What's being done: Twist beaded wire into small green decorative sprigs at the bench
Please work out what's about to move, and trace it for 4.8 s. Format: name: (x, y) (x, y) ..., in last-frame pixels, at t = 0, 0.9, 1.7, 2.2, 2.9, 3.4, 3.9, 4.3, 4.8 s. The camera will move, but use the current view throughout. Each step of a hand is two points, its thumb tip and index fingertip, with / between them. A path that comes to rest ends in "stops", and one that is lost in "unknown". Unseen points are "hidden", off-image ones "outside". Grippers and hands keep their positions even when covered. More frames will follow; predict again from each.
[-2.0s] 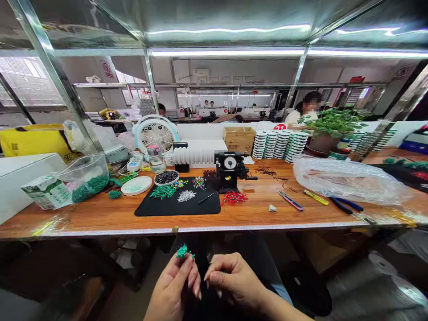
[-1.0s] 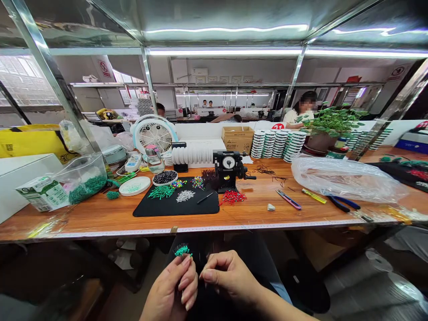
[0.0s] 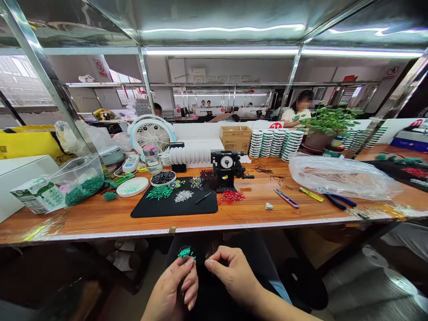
bunch of green beads on wires: (185, 253) (187, 263) (169, 259) (114, 254) (167, 258) (178, 269) (162, 257) (191, 258) (172, 214)
thin line strung with green beads: hidden hidden (199, 273) (162, 260) hidden hidden hidden (247, 214) (248, 213)
left hand: (194, 258)/(191, 273) (198, 262)/(203, 266) (181, 254)/(180, 265) (138, 240)/(136, 256) (184, 253)/(187, 257) (197, 262)/(199, 276) (179, 250)/(175, 247) (202, 253)/(201, 259) (181, 208)/(181, 212)
right hand: (208, 262)/(209, 271) (200, 278)/(200, 259) (204, 280)/(207, 282) (238, 269)/(240, 275) (208, 273)/(212, 282) (201, 299)/(202, 309) (241, 274)/(238, 281) (233, 224)/(227, 212) (209, 245)/(211, 252)

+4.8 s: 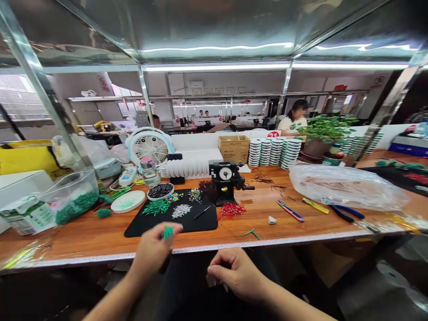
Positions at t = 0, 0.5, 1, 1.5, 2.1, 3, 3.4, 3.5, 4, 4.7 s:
bunch of green beads on wires: (168, 233) (164, 199) (162, 177) (177, 248) (174, 252) (185, 257) (189, 250) (195, 255) (187, 248) (180, 262)
left hand: (178, 226)/(178, 230) (166, 185)/(163, 184) (170, 179)/(167, 185) (188, 245)/(184, 260) (184, 250)/(180, 259) (201, 253)/(200, 256) (204, 256)/(203, 257) (209, 262)/(210, 257) (199, 255)/(197, 261) (190, 266)/(186, 281)
right hand: (209, 269)/(211, 278) (215, 255)/(215, 261) (208, 240)/(209, 247) (202, 262)/(201, 269) (199, 273)/(194, 282) (201, 254)/(202, 263) (204, 249)/(204, 257) (200, 251)/(200, 257) (204, 260)/(206, 268) (200, 280)/(197, 285)

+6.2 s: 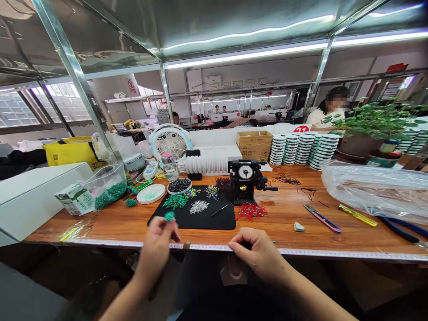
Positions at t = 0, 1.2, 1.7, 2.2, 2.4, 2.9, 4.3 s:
bunch of green beads on wires: (169, 217) (148, 208) stops
pink and blue thread snips: (323, 218) (323, 218) (323, 218) (315, 205) (304, 200) (234, 260) (317, 217)
left hand: (175, 218)/(175, 227) (219, 242)/(212, 245) unknown
right hand: (231, 243)/(234, 253) (257, 255)/(255, 255) (271, 224)/(269, 227) (328, 211)/(323, 214) (309, 207)/(302, 209) (238, 250)/(234, 283) (238, 234)/(240, 241)

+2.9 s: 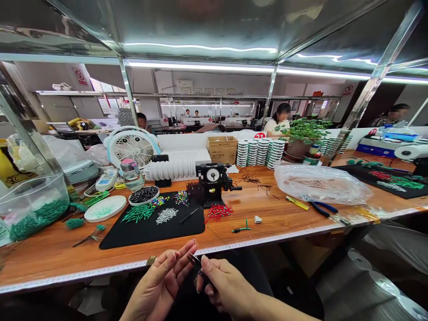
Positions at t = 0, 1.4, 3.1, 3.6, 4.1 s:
pink and blue thread snips: (199, 267) (271, 210) stops
thin line strung with green beads: (243, 228) (243, 228) hidden (209, 301) (201, 306)
left hand: (175, 254)/(177, 256) (162, 225)/(167, 227) (213, 243)/(211, 249) (192, 263)/(195, 267) (181, 258)/(183, 263)
right hand: (203, 254)/(200, 290) (205, 239)/(208, 245) (239, 230)/(233, 231) outside outside

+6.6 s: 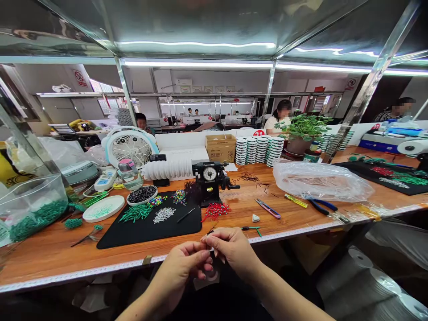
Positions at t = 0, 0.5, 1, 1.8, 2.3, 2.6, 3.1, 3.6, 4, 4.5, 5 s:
thin brown beaded wire: (211, 231) (207, 231) (186, 243) (189, 242) stops
left hand: (212, 249)/(213, 254) (203, 256)/(202, 268) (191, 249)/(192, 253) (193, 250)/(193, 265) (194, 248)/(194, 261) (197, 249)/(194, 264) (196, 246)/(195, 265) (197, 245)/(194, 264) (197, 247)/(195, 267) (197, 247)/(196, 269) (198, 248)/(195, 270)
right hand: (206, 237)/(202, 244) (200, 245)/(200, 254) (199, 256)/(198, 266) (204, 256)/(197, 266) (205, 255)/(198, 264) (205, 255)/(199, 265) (206, 256)/(199, 266) (205, 256)/(199, 264) (205, 257)/(199, 267) (201, 254)/(203, 265) (200, 251)/(204, 264)

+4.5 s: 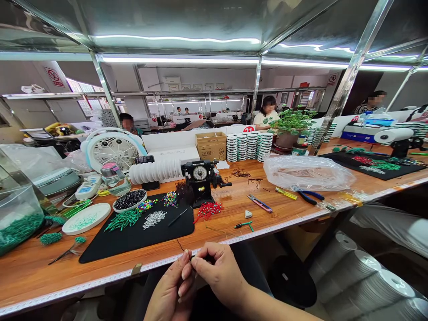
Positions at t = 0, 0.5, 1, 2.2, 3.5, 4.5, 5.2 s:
thin brown beaded wire: (181, 245) (182, 245) (192, 238) (166, 262) hidden (183, 239) (177, 240)
left hand: (189, 251)/(189, 275) (190, 253)/(187, 277) (196, 240)/(196, 261) (195, 234)/(197, 239) (206, 229)/(205, 234) (212, 232)/(213, 237) (179, 241)/(186, 240)
right hand: (193, 258)/(195, 269) (191, 255)/(196, 269) (199, 239)/(202, 251) (210, 233)/(212, 240) (210, 231)/(207, 233) (218, 235)/(218, 238) (217, 239)/(221, 246)

